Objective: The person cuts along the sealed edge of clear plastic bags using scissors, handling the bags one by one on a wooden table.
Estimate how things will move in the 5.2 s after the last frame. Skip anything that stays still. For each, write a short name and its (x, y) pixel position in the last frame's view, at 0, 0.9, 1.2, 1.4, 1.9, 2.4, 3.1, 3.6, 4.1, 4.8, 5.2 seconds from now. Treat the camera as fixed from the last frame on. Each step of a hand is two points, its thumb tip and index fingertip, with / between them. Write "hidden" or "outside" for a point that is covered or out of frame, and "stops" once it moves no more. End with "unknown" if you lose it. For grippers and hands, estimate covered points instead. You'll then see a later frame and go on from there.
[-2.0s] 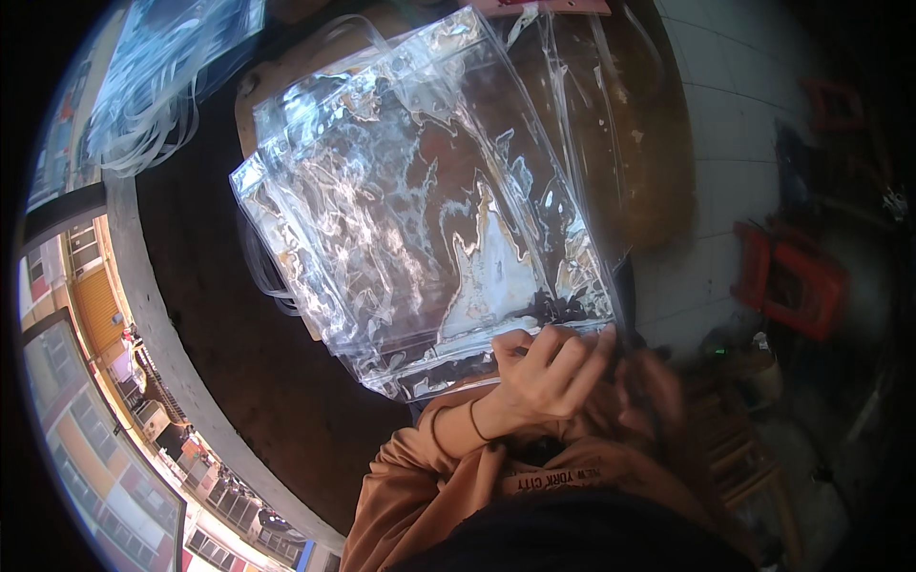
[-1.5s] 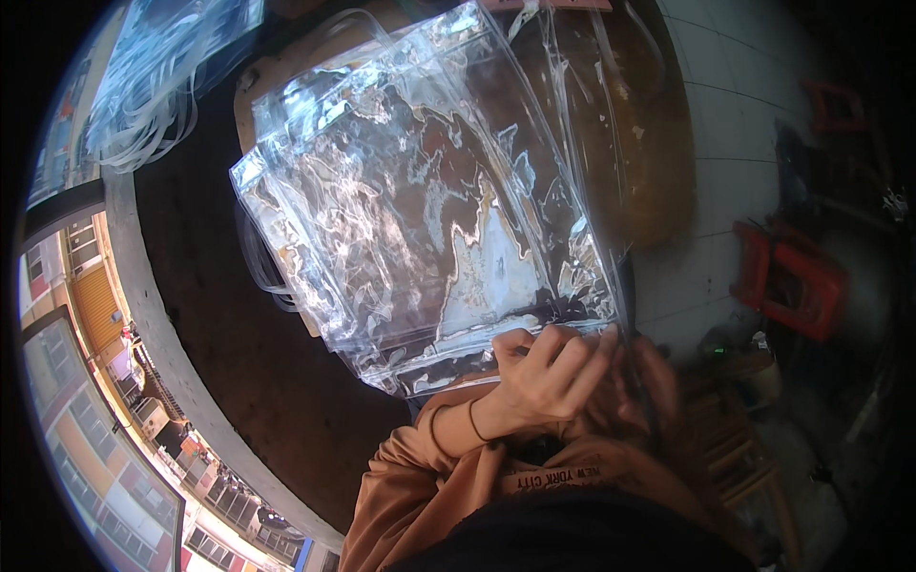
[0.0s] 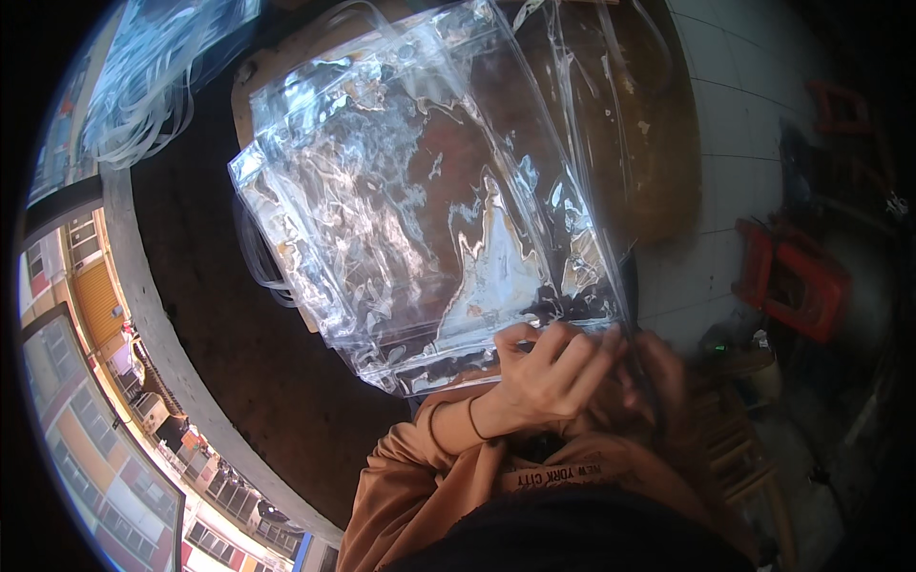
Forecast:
clear plastic bag: (435, 214) (425, 216) (423, 216) (420, 216) (422, 221) (438, 226) (423, 217) (426, 221) (428, 215) (464, 218) (462, 222)
black-handled scissors: (630, 336) (671, 224) (660, 180) (670, 177) (670, 177) (670, 177) (670, 177) (670, 177) (670, 177) hidden hidden
left hand: (599, 371)/(609, 323) (567, 361)/(585, 337) (562, 368)/(576, 326) (559, 375)/(567, 332) (561, 378)/(575, 337) (556, 411)/(577, 384) (552, 402)/(567, 373) (562, 409)/(577, 383) (566, 416)/(581, 389) (572, 412)/(597, 405) (579, 426)/(594, 406)
right hand: (618, 401)/(618, 350) (655, 256)/(684, 216) (663, 211)/(681, 171) (620, 315)/(618, 282) (599, 311)/(602, 302) (675, 37)/(683, 36) (594, 383)/(594, 348) (586, 307)/(584, 303) (586, 221)/(576, 231) (614, 163)/(592, 174) (612, 189)/(608, 176)

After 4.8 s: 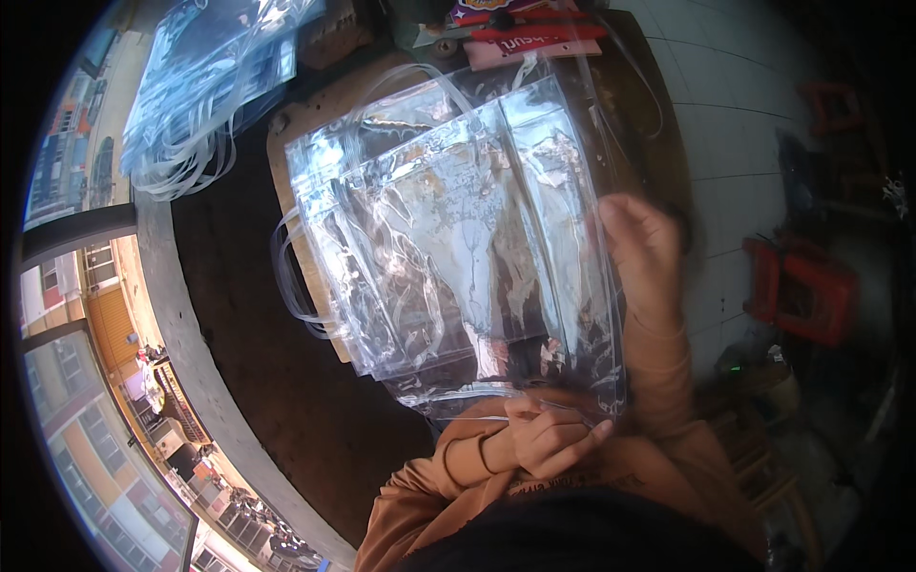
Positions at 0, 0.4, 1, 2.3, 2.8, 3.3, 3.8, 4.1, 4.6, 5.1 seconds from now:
clear plastic bag: (479, 260) (478, 264) (479, 262) (478, 250) (484, 251) (491, 273) (487, 276) stops
black-handled scissors: hidden hidden hidden (658, 212) (683, 307) (658, 334) (646, 335) stops
left hand: (583, 429)/(605, 420) (591, 443)/(603, 421) (599, 401)/(622, 357) (576, 400)/(593, 338) (573, 375)/(608, 339) (588, 406)/(630, 373) (586, 400)/(626, 374) (588, 403)/(630, 378) stops
right hand: (605, 203)/(587, 215) (604, 227)/(600, 215) (602, 261)/(590, 256) (666, 255)/(675, 209) (657, 350)/(657, 306) (671, 383)/(638, 351) (640, 384)/(635, 351) (635, 384)/(639, 350) (632, 385)/(641, 350) (645, 388)/(640, 353)

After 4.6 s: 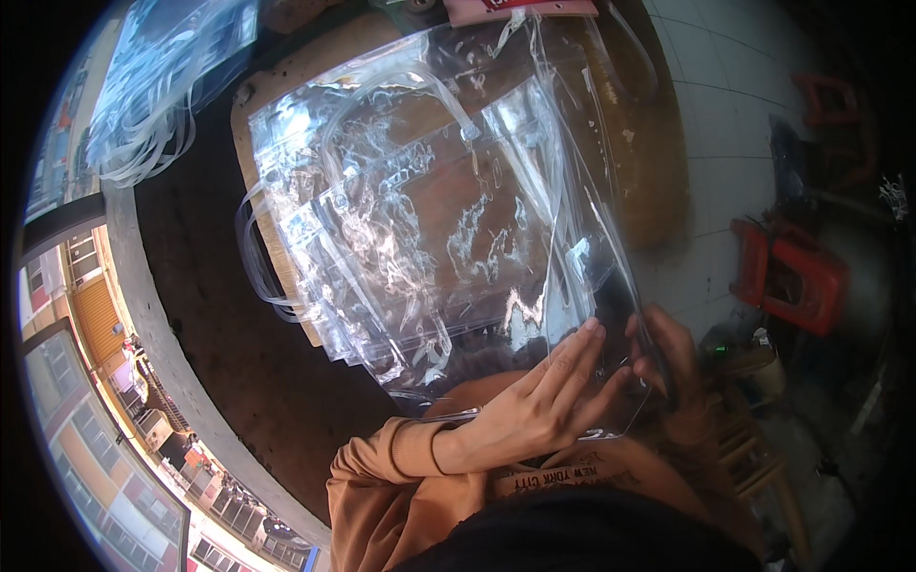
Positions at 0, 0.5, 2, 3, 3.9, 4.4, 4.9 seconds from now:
clear plastic bag: (465, 250) (465, 252) (482, 249) (506, 328) (396, 224) (391, 236) (386, 242)
black-handled scissors: (638, 317) (638, 316) (661, 194) (656, 240) (604, 316) (587, 341) (585, 333)
left hand: (576, 390)/(621, 364) (576, 393)/(621, 368) (582, 430)/(614, 381) (531, 191)/(497, 196) (549, 316)/(540, 294) (556, 333)/(564, 315) (544, 336)/(546, 318)
right hand: (623, 372)/(632, 334) (638, 377)/(632, 336) (619, 231)/(629, 192) (633, 326)/(612, 255) (584, 366)/(587, 334) (587, 395)/(576, 364) (586, 391)/(577, 363)

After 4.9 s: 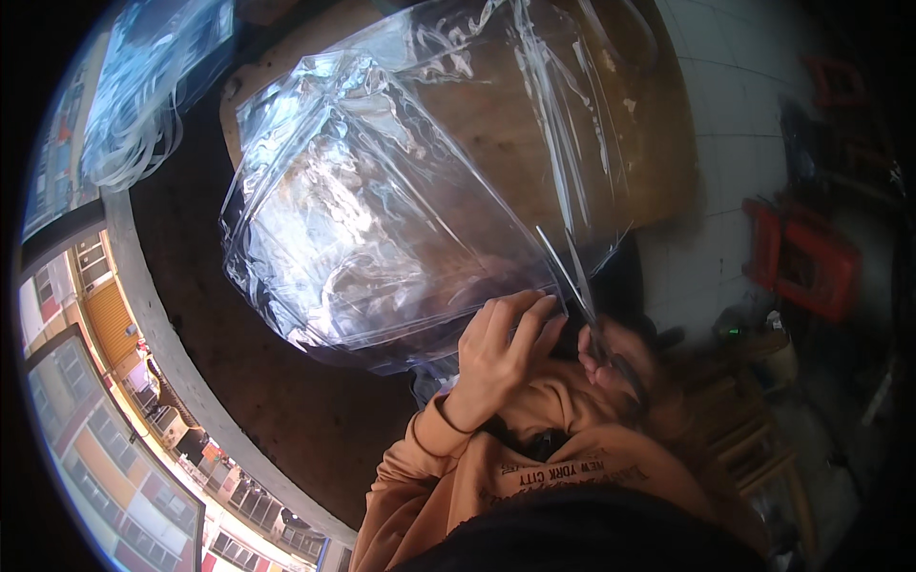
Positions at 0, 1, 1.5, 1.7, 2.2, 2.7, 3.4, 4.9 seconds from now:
left hand: (547, 318)/(547, 299) (551, 326)/(569, 299) (551, 328)/(569, 300) (548, 325)/(568, 299) (552, 333)/(567, 303) (554, 335)/(568, 308) (553, 335)/(562, 310) (546, 341)/(562, 302)
right hand: (591, 376)/(583, 346) (577, 390)/(580, 350) (594, 388)/(583, 353) (597, 386)/(583, 355) (588, 394)/(586, 351) (594, 392)/(580, 350) (580, 396)/(583, 347) (580, 396)/(582, 338)

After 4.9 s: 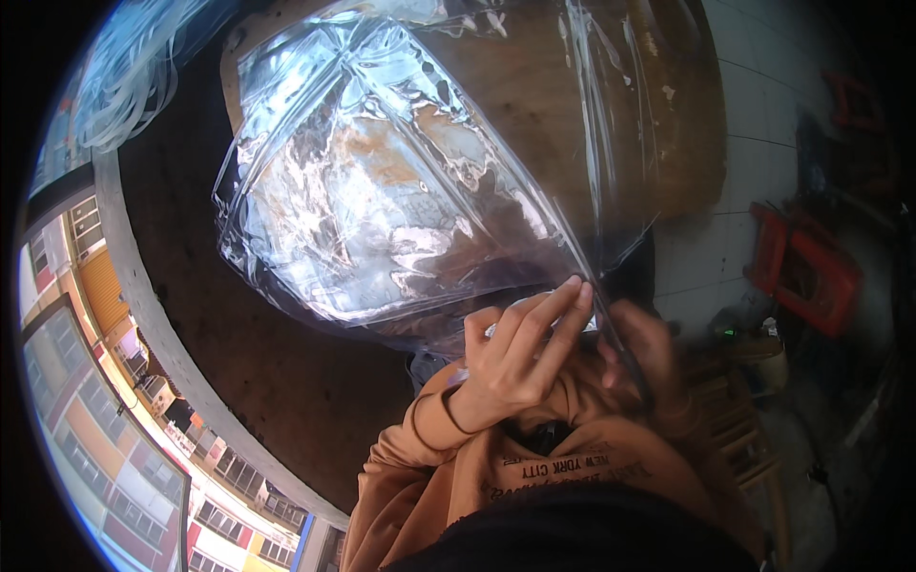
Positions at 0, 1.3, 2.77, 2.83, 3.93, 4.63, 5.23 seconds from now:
clear plastic bag: (381, 200) (396, 192) (415, 204) (416, 203) (405, 188) stops
black-handled scissors: (600, 303) (684, 168) (684, 168) (684, 168) (618, 330) (607, 325) (607, 313)
left hand: (560, 329)/(583, 290) (558, 352)/(538, 357) (562, 370)/(564, 371) (563, 372)/(564, 370) (551, 325)/(577, 285) (568, 335)/(581, 290) (563, 338)/(586, 287)
right hand: (592, 390)/(594, 328) (596, 335)/(587, 319) (684, 202)/(704, 172) (678, 198)/(704, 168) (607, 391)/(610, 361) (593, 390)/(593, 340) (605, 381)/(598, 340)

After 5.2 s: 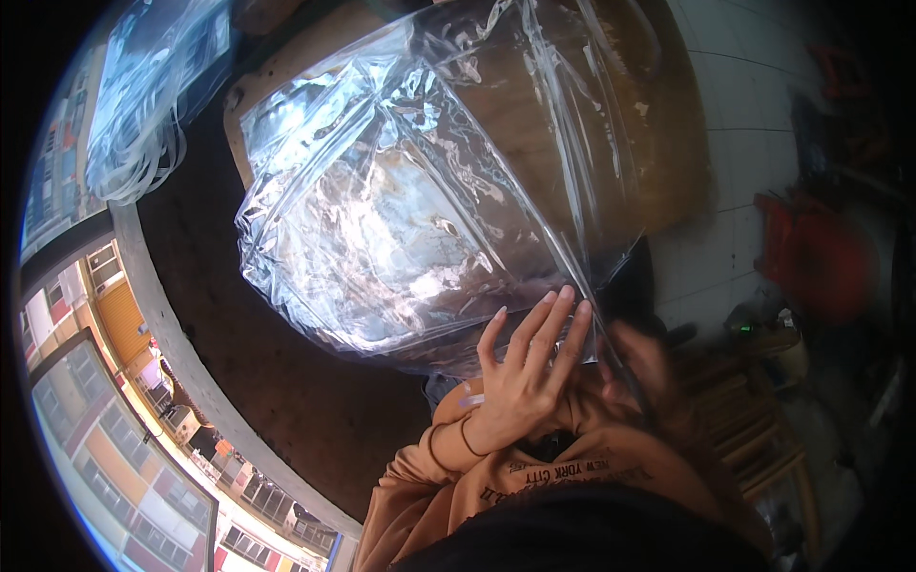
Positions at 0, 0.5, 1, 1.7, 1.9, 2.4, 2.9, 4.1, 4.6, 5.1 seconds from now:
left hand: (563, 354)/(579, 306) (564, 354)/(580, 304) (573, 359)/(585, 310) (573, 369)/(587, 317) (574, 370)/(587, 321) (572, 367)/(584, 321) (575, 370)/(586, 324) (575, 371)/(584, 319) (572, 368)/(582, 320) (570, 365)/(585, 319)
right hand: (601, 394)/(598, 354) (600, 394)/(601, 353) (610, 399)/(601, 350) (606, 405)/(601, 350) (602, 406)/(601, 350) (602, 405)/(601, 348) (611, 412)/(602, 352) (603, 411)/(598, 352) (593, 411)/(599, 354) (590, 399)/(600, 347)

